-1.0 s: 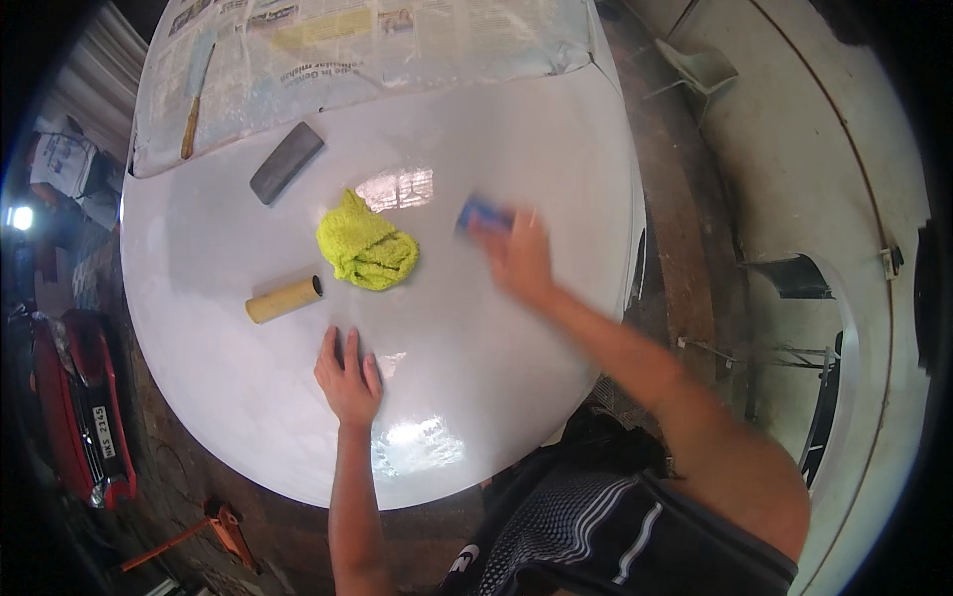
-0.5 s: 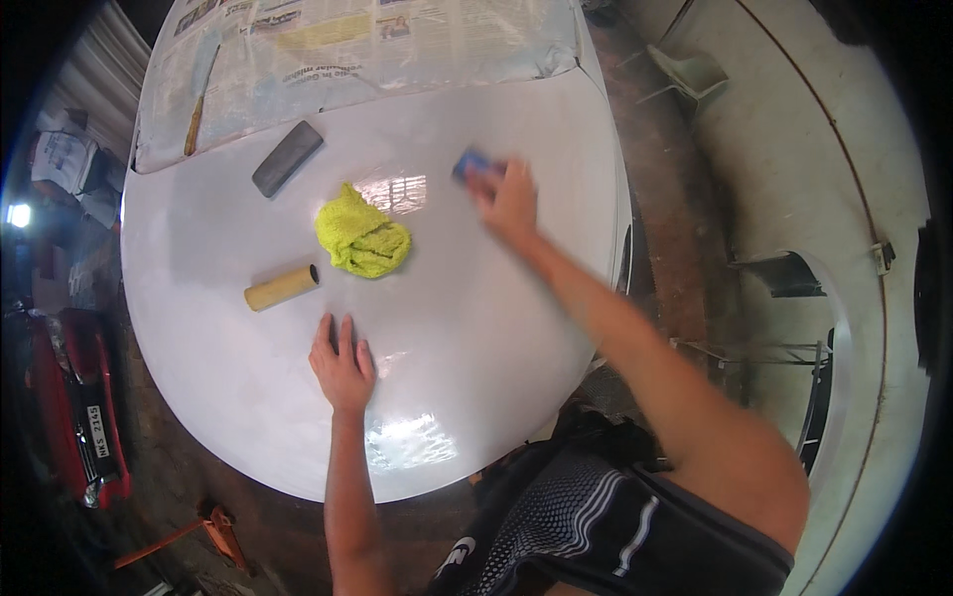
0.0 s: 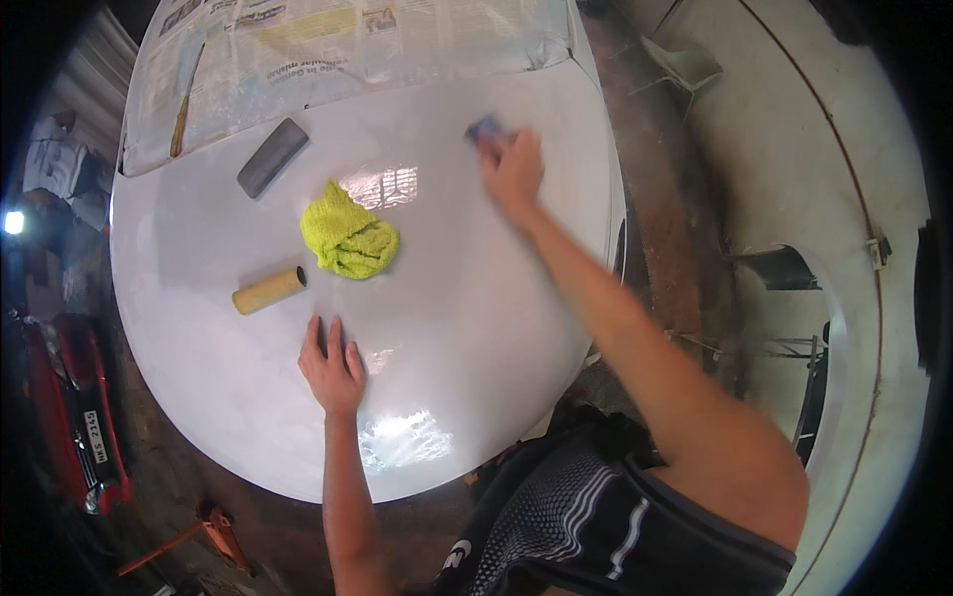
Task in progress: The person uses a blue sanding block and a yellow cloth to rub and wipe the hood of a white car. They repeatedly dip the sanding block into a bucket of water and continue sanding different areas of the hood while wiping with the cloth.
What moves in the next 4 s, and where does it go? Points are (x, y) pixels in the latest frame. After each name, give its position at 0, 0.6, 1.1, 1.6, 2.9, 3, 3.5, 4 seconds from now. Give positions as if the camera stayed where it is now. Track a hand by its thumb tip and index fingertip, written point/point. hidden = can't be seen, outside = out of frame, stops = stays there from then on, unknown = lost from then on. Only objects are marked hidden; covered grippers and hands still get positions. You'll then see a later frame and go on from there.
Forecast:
blue sanding block: (487, 134) (449, 245) (433, 236) (437, 201) (557, 85) (522, 108) (506, 111) (532, 149)
right hand: (483, 152)/(488, 144) (456, 243)/(442, 225) (436, 240)/(429, 223) (443, 210)/(435, 194) (544, 99)/(555, 94) (514, 126)/(527, 120) (506, 129)/(514, 121) (528, 165)/(536, 155)

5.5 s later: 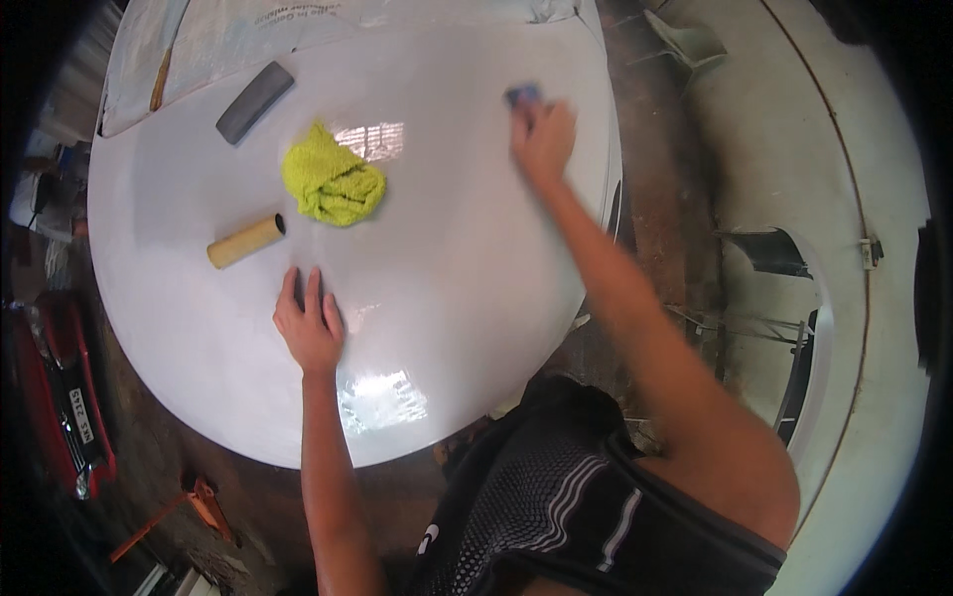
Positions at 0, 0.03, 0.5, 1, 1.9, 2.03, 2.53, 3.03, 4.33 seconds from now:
blue sanding block: (524, 100) (513, 131) (531, 119) (485, 97) (501, 43) (437, 163) (471, 195) (478, 222) (508, 70)
right hand: (518, 115)/(526, 106) (509, 148)/(513, 132) (525, 135)/(529, 120) (485, 118)/(488, 101) (491, 63)/(496, 51) (447, 174)/(437, 155) (481, 192)/(479, 167) (482, 219)/(472, 196) (505, 94)/(510, 82)

